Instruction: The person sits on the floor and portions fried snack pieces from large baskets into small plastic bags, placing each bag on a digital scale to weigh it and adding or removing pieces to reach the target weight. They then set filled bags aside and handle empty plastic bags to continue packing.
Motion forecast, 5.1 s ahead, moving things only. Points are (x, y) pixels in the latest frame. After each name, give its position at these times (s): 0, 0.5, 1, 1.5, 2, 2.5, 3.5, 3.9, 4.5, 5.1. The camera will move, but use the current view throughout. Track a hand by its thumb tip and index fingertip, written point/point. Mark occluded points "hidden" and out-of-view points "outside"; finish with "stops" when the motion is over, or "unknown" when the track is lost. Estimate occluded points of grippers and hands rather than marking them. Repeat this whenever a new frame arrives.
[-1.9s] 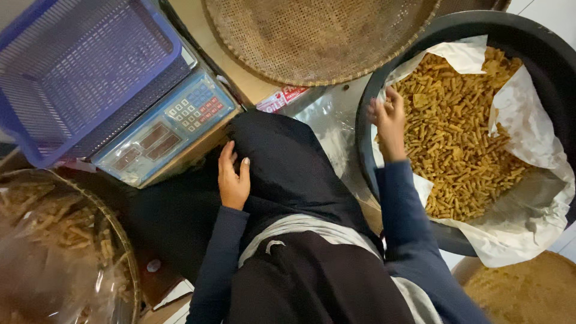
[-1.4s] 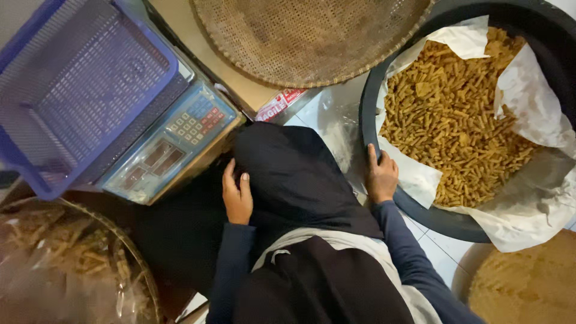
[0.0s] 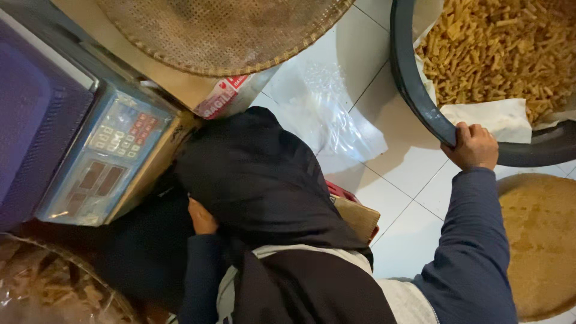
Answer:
large black tub of fried snacks: (500, 59) (470, 52) stops
loose stack of clear plastic bags: (331, 124) (331, 124) (312, 119) (302, 118) (308, 112) (313, 110) (319, 108) (297, 112) (250, 99) (257, 97)
left hand: (199, 193)/(203, 182) (159, 231)/(156, 221) (155, 233)/(152, 229) (158, 228)/(154, 224) (161, 222)/(157, 218) (160, 223)/(156, 219) (190, 195)/(190, 187) (294, 117)/(293, 105) (249, 116)/(256, 112) (254, 112)/(259, 106)
right hand: (444, 139)/(460, 133) (355, 137)/(372, 117) (319, 119)/(348, 116) (303, 122)/(326, 125) (311, 114)/(326, 107) (313, 108)/(334, 91) (333, 110)/(335, 100) (316, 134)/(314, 117) (338, 163)/(355, 139) (361, 158)/(371, 136)

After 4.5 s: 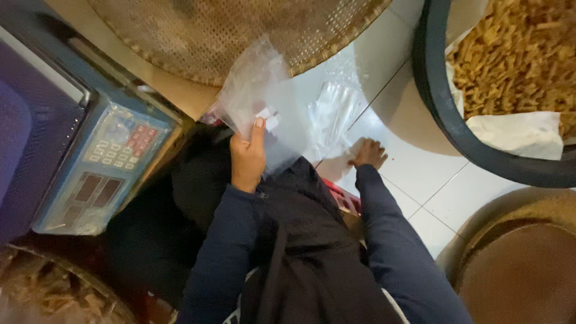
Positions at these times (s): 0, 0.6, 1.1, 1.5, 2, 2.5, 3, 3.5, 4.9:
loose stack of clear plastic bags: (261, 106) (272, 106) (281, 109) (286, 112) (279, 107) (242, 103) (243, 96) (247, 102) (123, 220)
wrapped packet of plastic bags: (333, 103) (333, 103) hidden hidden hidden (333, 108) (349, 105) (391, 98) (126, 270)
single clear plastic bag: hidden hidden (341, 113) (346, 137) (298, 113) hidden hidden hidden hidden
left hand: (260, 122)/(266, 117) (265, 119)/(270, 110) (267, 117)/(277, 116) (266, 116)/(279, 122) (275, 124)/(274, 111) (243, 125)/(241, 117) (244, 118)/(243, 112) (241, 115)/(237, 100) (115, 248)/(105, 227)
right hand: (347, 162)/(367, 138) (373, 159)/(385, 136) (344, 140)/(359, 121) (358, 173)/(378, 138) (338, 131)/(346, 109) (328, 126)/(356, 123) (348, 119)/(360, 110) (393, 149)/(398, 135) (203, 206)/(202, 208)

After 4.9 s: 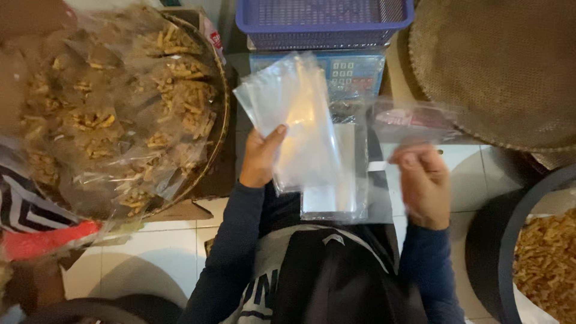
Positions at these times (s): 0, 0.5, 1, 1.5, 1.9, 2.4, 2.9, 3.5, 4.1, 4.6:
loose stack of clear plastic bags: (292, 121) (332, 162) (379, 173) (347, 189) (345, 188) (337, 197) (364, 197) (380, 189) (422, 172) hidden
wrapped packet of plastic bags: (340, 171) (340, 171) (340, 171) (340, 171) (340, 171) (340, 171) (340, 171) (340, 171) (343, 149) (406, 108)
left hand: (283, 129)/(285, 113) (289, 147)/(318, 144) (324, 197)/(330, 164) (315, 213)/(326, 199) (324, 212)/(332, 204) (323, 212)/(331, 204) (345, 217)/(347, 210) (312, 95)/(305, 79) (328, 86)/(335, 84) (392, 66)/(402, 69)
right hand: (407, 158)/(403, 158) (348, 175)/(362, 145) (383, 195)/(402, 182) (363, 200)/(381, 181) (370, 165)/(382, 104) (345, 186)/(345, 125) (378, 197)/(387, 180) (381, 200)/(395, 189) (422, 185)/(442, 173) unknown

